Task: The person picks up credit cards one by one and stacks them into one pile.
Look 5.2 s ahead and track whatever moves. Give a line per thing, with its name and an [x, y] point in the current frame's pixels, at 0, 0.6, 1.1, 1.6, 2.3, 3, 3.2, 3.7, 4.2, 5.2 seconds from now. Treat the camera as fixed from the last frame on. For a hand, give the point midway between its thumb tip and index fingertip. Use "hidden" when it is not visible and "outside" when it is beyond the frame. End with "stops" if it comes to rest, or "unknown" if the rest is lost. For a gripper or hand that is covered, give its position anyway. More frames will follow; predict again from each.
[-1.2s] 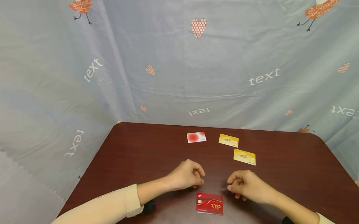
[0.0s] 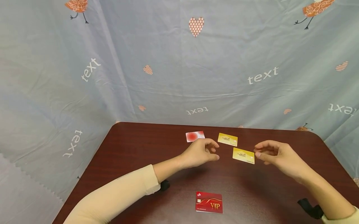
left hand: [211, 153] [224, 143] [223, 144] [225, 146] [227, 151] stops
right hand: [246, 151] [253, 143] [252, 144] [247, 150] [244, 155] [243, 157] [243, 157] [244, 157] [244, 152] [244, 153]

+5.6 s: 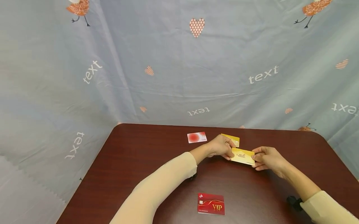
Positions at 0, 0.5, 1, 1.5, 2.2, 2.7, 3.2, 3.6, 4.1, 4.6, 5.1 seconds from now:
yellow credit card: [243, 157] [240, 158] [236, 161] [230, 165] [225, 169] [219, 174] [216, 179] [214, 185] [213, 192] [213, 197] [213, 201]
left hand: [226, 153] [224, 155] [219, 158] [213, 161] [208, 164] [202, 169] [199, 174] [198, 180] [196, 187] [196, 193] [196, 197]
right hand: [243, 154] [240, 156] [237, 158] [230, 162] [225, 165] [219, 169] [215, 173] [214, 179] [212, 186] [212, 191] [212, 195]

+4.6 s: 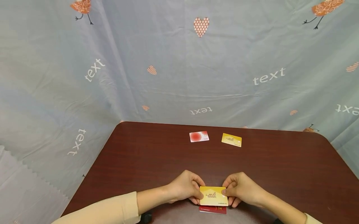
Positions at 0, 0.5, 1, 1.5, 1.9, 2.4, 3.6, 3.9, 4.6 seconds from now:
left hand: [197, 192] [197, 196] [197, 197] [197, 197] [197, 197] [197, 196] [188, 166] [185, 157] [183, 142]
right hand: [213, 190] [213, 194] [214, 196] [215, 197] [215, 197] [214, 197] [216, 166] [217, 156] [210, 142]

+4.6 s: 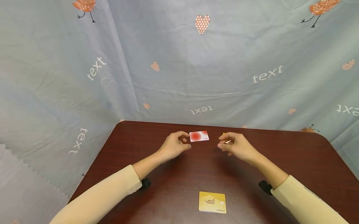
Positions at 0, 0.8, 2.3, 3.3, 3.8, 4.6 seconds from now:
left hand: [182, 142] [181, 134] [183, 136] stops
right hand: [210, 143] [205, 134] [197, 134] [197, 134] [198, 132] [200, 132]

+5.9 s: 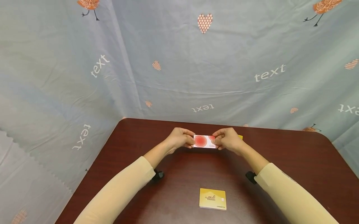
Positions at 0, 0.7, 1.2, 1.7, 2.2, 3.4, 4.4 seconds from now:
white card with red circles: [204, 142] [207, 149] [209, 154] [210, 159] [211, 163] [214, 180] [215, 194]
left hand: [188, 139] [190, 145] [191, 150] [192, 155] [193, 158] [196, 174] [197, 189]
right hand: [204, 139] [207, 146] [210, 152] [210, 156] [211, 159] [214, 177] [214, 190]

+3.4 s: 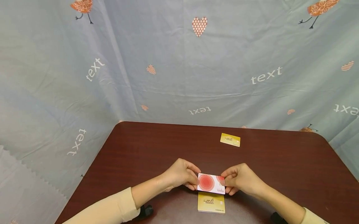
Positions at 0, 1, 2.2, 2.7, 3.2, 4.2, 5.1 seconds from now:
white card with red circles: [211, 184] [212, 197] [212, 202] stops
left hand: [193, 177] [195, 192] [193, 197] [194, 196] [193, 196] [194, 172] [199, 147]
right hand: [212, 180] [211, 193] [211, 197] [212, 198] [213, 198] [218, 181] [229, 157]

